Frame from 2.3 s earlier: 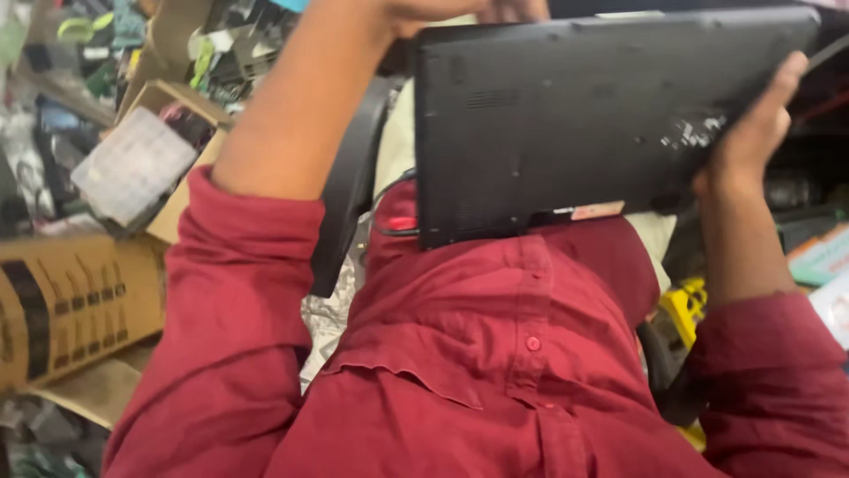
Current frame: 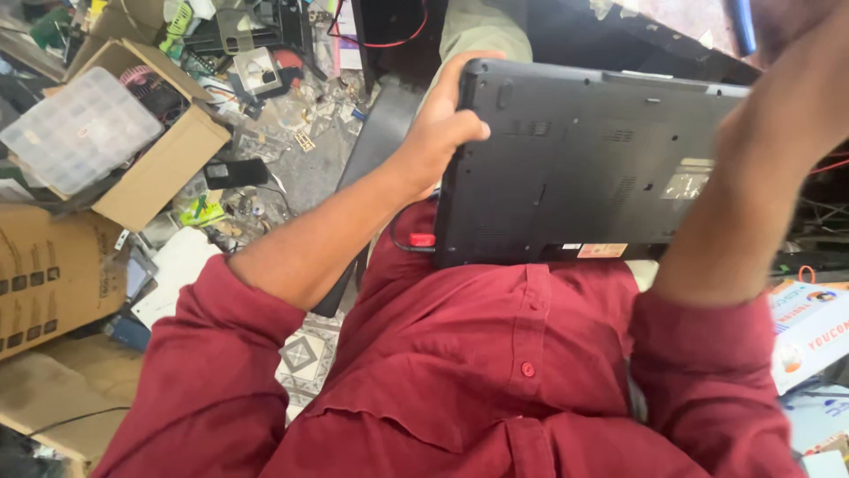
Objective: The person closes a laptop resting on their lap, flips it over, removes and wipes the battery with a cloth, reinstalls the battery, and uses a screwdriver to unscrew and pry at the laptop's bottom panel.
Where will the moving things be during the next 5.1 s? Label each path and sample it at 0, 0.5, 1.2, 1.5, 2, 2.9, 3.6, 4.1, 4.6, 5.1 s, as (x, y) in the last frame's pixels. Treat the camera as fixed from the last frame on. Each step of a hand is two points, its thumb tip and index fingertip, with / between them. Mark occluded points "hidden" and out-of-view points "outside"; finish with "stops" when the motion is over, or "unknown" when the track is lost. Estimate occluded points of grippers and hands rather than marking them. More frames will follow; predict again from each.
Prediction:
black laptop: (624, 166) (608, 182) (581, 175) (601, 178) (593, 177) (587, 177) (589, 169) (613, 190) (619, 205) (621, 207)
metal tweezers: hidden (560, 191) (581, 164) (537, 186) (580, 158) (519, 236) (525, 223) (659, 64) (654, 93) (655, 98)
left hand: (479, 119)/(500, 53) (461, 174)/(503, 81) (456, 161)/(497, 74) (460, 159)/(503, 77) (467, 150)/(505, 73) (472, 123)/(510, 75) (475, 102)/(511, 66) (478, 112)/(522, 92) (477, 168)/(472, 155) (484, 170)/(475, 159)
right hand: (778, 2)/(827, 5) (522, 160)/(573, 176) (542, 144)/(592, 155) (505, 159)/(541, 177) (544, 137)/(586, 143) (490, 208)/(518, 228) (504, 205)/(529, 220) (632, 60)/(622, 68) (640, 91)/(623, 91) (639, 98)/(627, 97)

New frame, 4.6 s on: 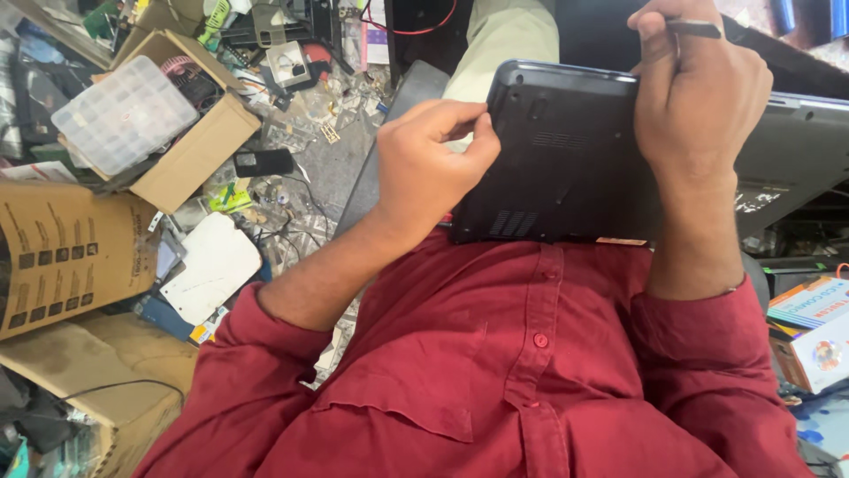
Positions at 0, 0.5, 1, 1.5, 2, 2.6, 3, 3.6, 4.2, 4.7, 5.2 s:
black laptop: (637, 162) (639, 162) (637, 163) (637, 150) (608, 150) (603, 169) (606, 180) (601, 167) stops
black solid-state drive: hidden hidden (487, 102) (466, 93) (436, 69) (552, 83) (595, 96) (648, 207) (621, 229) (593, 219) (584, 225)
metal tweezers: (679, 29) (680, 33) (678, 41) hidden hidden hidden (656, 93) (721, 265) (709, 268) (622, 261) (604, 272)
black and gold label sticker: hidden hidden hidden hidden hidden hidden hidden (656, 210) (624, 230) (605, 213) (591, 229)
left hand: (484, 119)/(480, 105) (492, 120)/(483, 109) (470, 114)/(470, 93) (438, 80)/(433, 81) (400, 85)/(394, 26) (502, 103)/(504, 28) (545, 112)/(553, 43) (597, 228)/(617, 233) (581, 230)/(603, 156) (602, 212)/(624, 177) (587, 207)/(602, 196)
right hand: (663, 26)/(645, 33) (662, 30)/(649, 36) (656, 38)/(648, 41) (648, 25)/(651, 44) (568, 14)/(569, 16) (560, 50)/(563, 49) (622, 58)/(623, 75) (678, 234)/(653, 220) (671, 230)/(636, 211) (575, 245)/(579, 233) (561, 242)/(568, 245)

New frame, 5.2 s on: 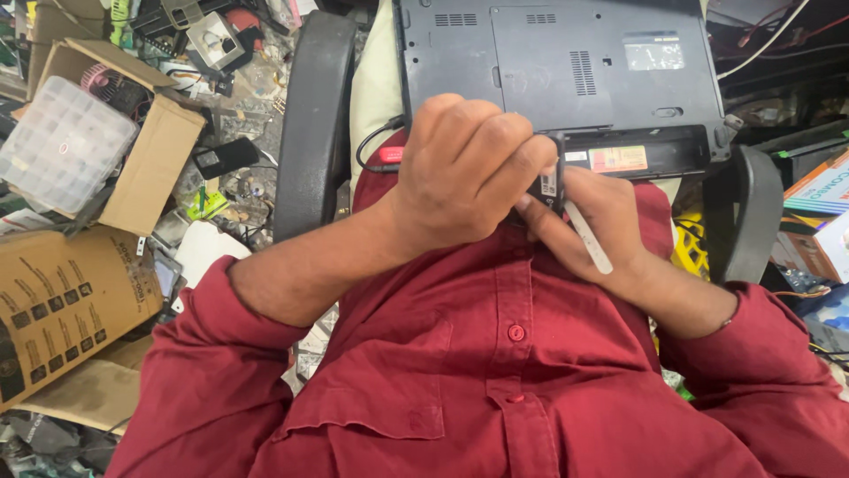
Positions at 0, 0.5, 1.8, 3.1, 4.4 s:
black solid-state drive: (537, 175) (543, 165) (549, 187) (706, 94) hidden
metal tweezers: (577, 223) (603, 205) (603, 170) (804, 140) hidden
black and gold label sticker: (547, 179) (544, 153) (564, 220) (663, 107) (332, 175)
left hand: (529, 157)/(542, 141) (530, 173)/(547, 156) (544, 230)/(553, 240) (582, 236)/(588, 222) (352, 125)/(336, 135)
right hand: (520, 197)/(530, 198) (544, 185)/(537, 174) (556, 166)/(546, 157) (788, 81)/(790, 103) unknown

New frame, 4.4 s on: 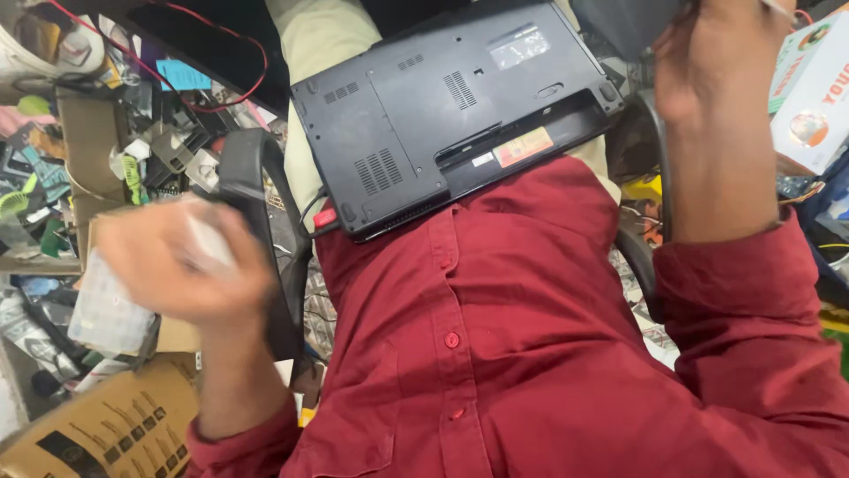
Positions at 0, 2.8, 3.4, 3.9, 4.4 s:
black solid-state drive: hidden (370, 18) (389, 75) stops
green spray bottle: hidden hidden (545, 206) (455, 49) (441, 44)
left hand: (212, 197)/(199, 210) outside (302, 39)/(375, 0) (312, 45)/(369, 9) (314, 44)/(376, 9)

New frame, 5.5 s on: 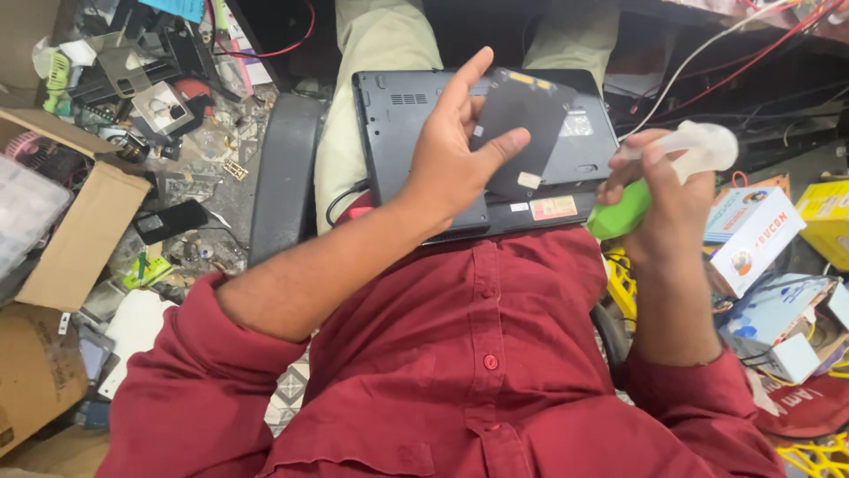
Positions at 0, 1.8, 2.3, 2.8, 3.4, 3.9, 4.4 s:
black solid-state drive: (520, 133) (459, 114) (470, 99) (490, 140) (497, 149) (480, 148) (494, 129)
left hand: (525, 137)/(499, 60) (447, 34)/(483, 64) (463, 42)/(507, 32) (447, 49)/(522, 52) (443, 72)/(529, 60) (466, 77)/(472, 63) (514, 102)/(490, 45)

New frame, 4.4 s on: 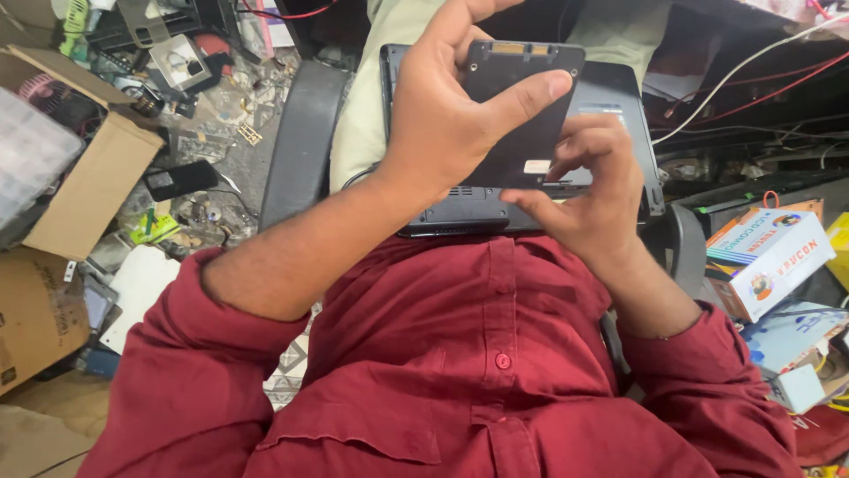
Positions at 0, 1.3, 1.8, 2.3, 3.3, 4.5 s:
black solid-state drive: (520, 117) (498, 138) (499, 142) (499, 139) (515, 174) (538, 141)
left hand: (549, 87)/(528, 14) (511, 98)/(535, 80) (510, 100)/(530, 91) (505, 95)/(534, 80) (540, 166)/(561, 109) (543, 155)/(540, 84)
right hand: (501, 198)/(564, 147) (486, 209)/(514, 181) (481, 212)/(510, 175) (487, 211)/(519, 171) (516, 145)/(515, 131) (557, 162)/(545, 124)

